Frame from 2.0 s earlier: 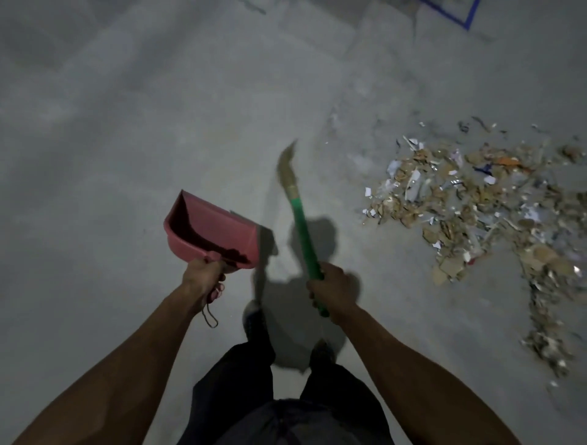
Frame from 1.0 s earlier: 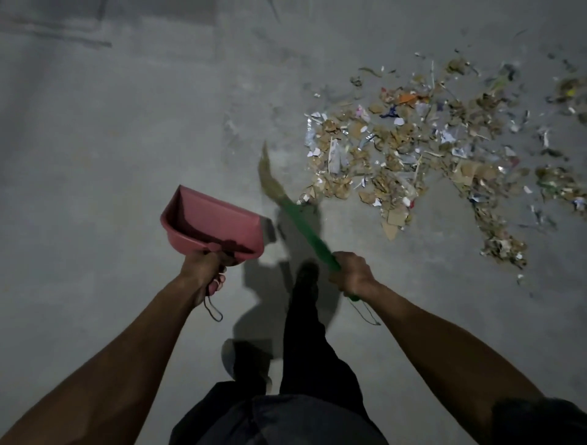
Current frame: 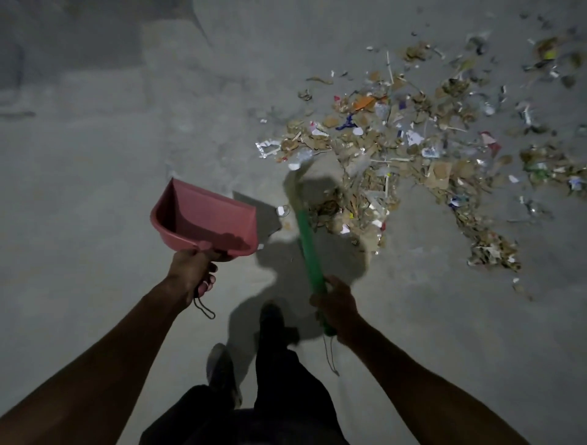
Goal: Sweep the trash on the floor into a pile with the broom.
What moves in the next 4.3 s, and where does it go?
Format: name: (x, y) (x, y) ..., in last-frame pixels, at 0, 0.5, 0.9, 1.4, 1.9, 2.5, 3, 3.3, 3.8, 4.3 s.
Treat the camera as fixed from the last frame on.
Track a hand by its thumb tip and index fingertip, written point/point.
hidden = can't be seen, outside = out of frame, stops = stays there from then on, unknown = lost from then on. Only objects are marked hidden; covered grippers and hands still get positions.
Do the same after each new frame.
red plastic dustpan: (205, 219) (203, 242) (199, 245) (183, 251) (194, 247) (197, 233) (197, 241) (196, 250) (210, 238) (252, 193)
green-handled grass broom: (306, 237) (333, 248) (318, 234) (285, 272) (336, 234) (341, 235) (275, 287) (348, 269) (313, 238) (384, 179)
cardboard, paper and plastic scraps: (390, 151) (391, 157) (394, 157) (387, 162) (389, 157) (394, 150) (394, 150) (394, 150) (394, 150) (392, 131)
left hand: (223, 255)/(221, 263) (220, 280)/(216, 287) (221, 285)/(215, 288) (199, 282)/(199, 291) (205, 274)/(209, 287) (209, 265)/(211, 274) (210, 273)/(210, 284) (208, 281)/(206, 295) (216, 259)/(221, 280) (260, 225)/(255, 233)
right hand: (313, 303)/(320, 279) (342, 292)/(343, 289) (320, 303)/(331, 278) (306, 331)/(311, 317) (339, 289)/(348, 275) (335, 286)/(347, 272) (307, 345)/(308, 328) (357, 322)/(363, 309) (332, 295)/(335, 281) (379, 211)/(381, 209)

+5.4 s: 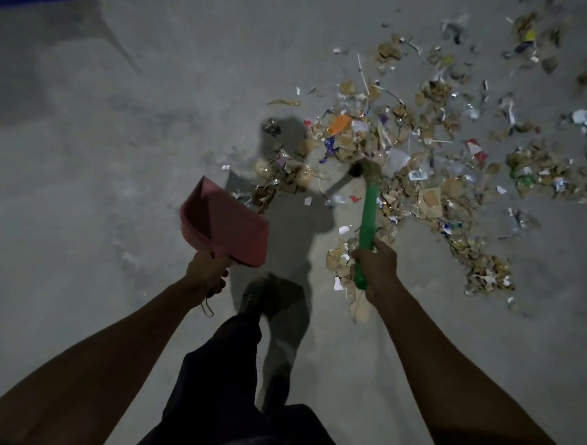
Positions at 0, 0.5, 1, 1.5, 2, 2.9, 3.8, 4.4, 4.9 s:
red plastic dustpan: (225, 225) (201, 224) (196, 239) (174, 269) (190, 242) (164, 214) (208, 173) (291, 174) (346, 166)
green-handled grass broom: (369, 213) (282, 243) (343, 224) (240, 286) (325, 206) (255, 180) (298, 151) (375, 142) (418, 145)
cardboard, paper and plastic scraps: (394, 170) (392, 164) (392, 181) (393, 207) (383, 172) (373, 148) (395, 125) (444, 143) (498, 133)
left hand: (231, 263)/(226, 266) (215, 263)/(205, 262) (213, 276)/(204, 276) (193, 306)/(188, 303) (208, 279)/(201, 278) (182, 249)/(177, 251) (219, 211)/(215, 213) (304, 209)/(300, 215) (357, 210)/(349, 207)
right hand: (354, 257)/(360, 239) (297, 315)/(300, 283) (336, 276)/(344, 254) (278, 361)/(270, 333) (317, 264)/(325, 244) (265, 241)/(269, 221) (300, 205)/(312, 177) (379, 176)/(376, 173) (414, 184)/(414, 173)

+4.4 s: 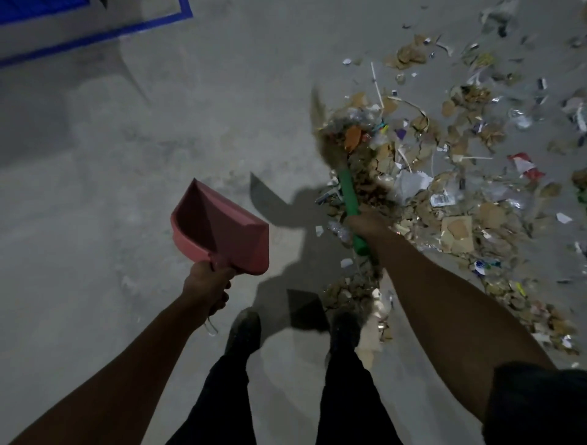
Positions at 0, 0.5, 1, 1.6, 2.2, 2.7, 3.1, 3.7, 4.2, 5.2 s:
red plastic dustpan: (221, 229) (283, 223) (305, 230) (320, 231) (308, 264) (275, 212) (229, 118) outside outside outside
green-handled grass broom: (346, 182) (393, 189) (422, 185) (483, 189) (466, 227) (387, 211) (352, 141) outside outside (580, 78)
cardboard, paper and plastic scraps: (427, 188) (492, 181) (488, 185) (536, 177) (567, 191) outside (481, 107) (546, 14) outside outside
left hand: (235, 271)/(230, 279) (294, 279)/(285, 274) (316, 283)/(311, 281) (330, 286)/(327, 287) (321, 324)/(317, 329) (290, 270)/(288, 276) (242, 164)/(233, 163) outside outside outside
right hand: (349, 223)/(349, 218) (385, 240)/(390, 223) (422, 234)/(421, 230) (453, 219)/(454, 216) (461, 280)/(460, 271) (399, 282)/(392, 251) (356, 195)/(358, 186) (437, 45)/(462, 41) outside (523, 42)/(501, 53)

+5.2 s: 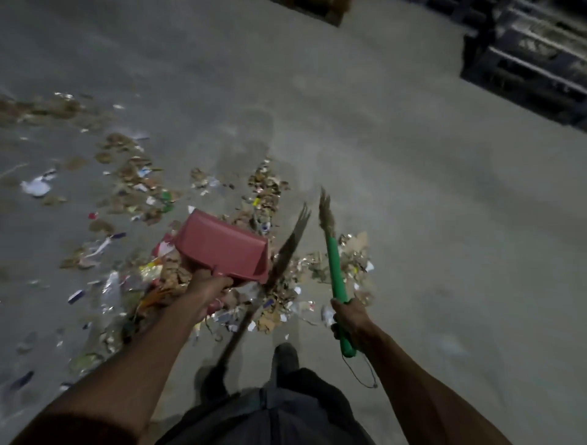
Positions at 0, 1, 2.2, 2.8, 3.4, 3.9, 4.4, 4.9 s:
red plastic dustpan: (223, 247) (266, 239) (164, 216) (235, 253) (217, 265) (207, 263) (155, 231) (130, 220)
green-handled grass broom: (334, 261) (336, 260) (244, 228) (336, 307) (295, 297) (296, 337) (232, 256) (173, 208)
cardboard, paper and plastic scraps: (183, 252) (249, 219) (157, 198) (194, 233) (195, 233) (187, 229) (165, 197) (138, 178)
left hand: (228, 283)/(227, 281) (265, 270)/(265, 270) (165, 242)/(165, 241) (227, 283)/(226, 284) (209, 296)/(208, 298) (197, 296)/(197, 297) (152, 266)/(149, 264) (133, 251)/(132, 250)
right hand: (334, 300)/(339, 306) (343, 301)/(347, 301) (229, 281)/(240, 278) (315, 348)/(322, 350) (286, 371)/(295, 361) (277, 391)/(283, 396) (218, 301)/(227, 298) (189, 245)/(195, 238)

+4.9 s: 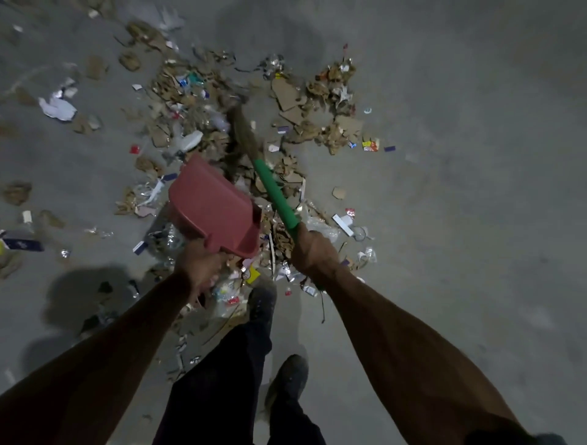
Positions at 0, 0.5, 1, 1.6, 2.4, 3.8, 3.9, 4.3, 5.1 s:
red plastic dustpan: (215, 206) (254, 250) (268, 329) (264, 338) (109, 259) outside outside outside outside
green-handled grass broom: (269, 182) (388, 302) (352, 362) outside (217, 268) (119, 395) (107, 429) outside (56, 371)
cardboard, paper and plastic scraps: (229, 147) (249, 191) (261, 249) (255, 270) (114, 196) outside outside outside outside
left hand: (226, 254)/(225, 252) (262, 297)/(260, 290) (268, 379)/(268, 374) (264, 388)/(262, 383) (111, 310)/(113, 308) outside outside outside outside
right hand: (298, 243)/(300, 228) (375, 389)/(380, 378) (358, 436)/(361, 422) outside (206, 334)/(219, 321) outside outside outside outside/(29, 443)

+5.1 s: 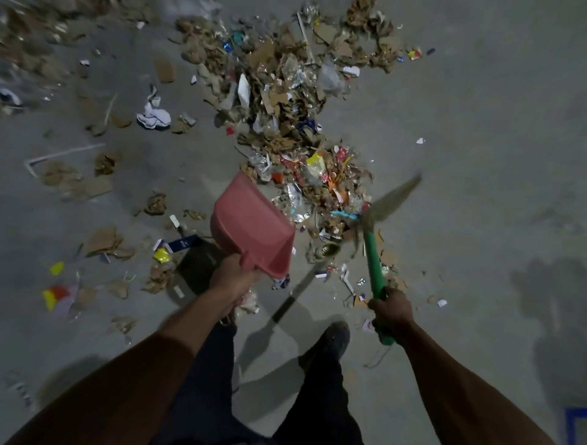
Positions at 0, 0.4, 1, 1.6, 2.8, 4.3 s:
red plastic dustpan: (252, 226) (195, 202) (206, 223) (377, 322) (367, 334) (372, 248)
green-handled grass broom: (371, 243) (283, 183) (298, 238) (493, 388) (481, 369) (455, 230)
cardboard, paper and plastic scraps: (275, 106) (247, 81) (231, 97) (259, 114) stops
left hand: (257, 271)/(255, 270) (199, 245)/(199, 244) (213, 269)/(212, 267) (373, 367)/(373, 369) (368, 379)/(366, 384) (372, 287)/(377, 291)
right hand: (371, 304)/(379, 297) (296, 233)/(297, 221) (327, 324)/(325, 299) outside outside/(462, 425) (443, 262)/(449, 260)

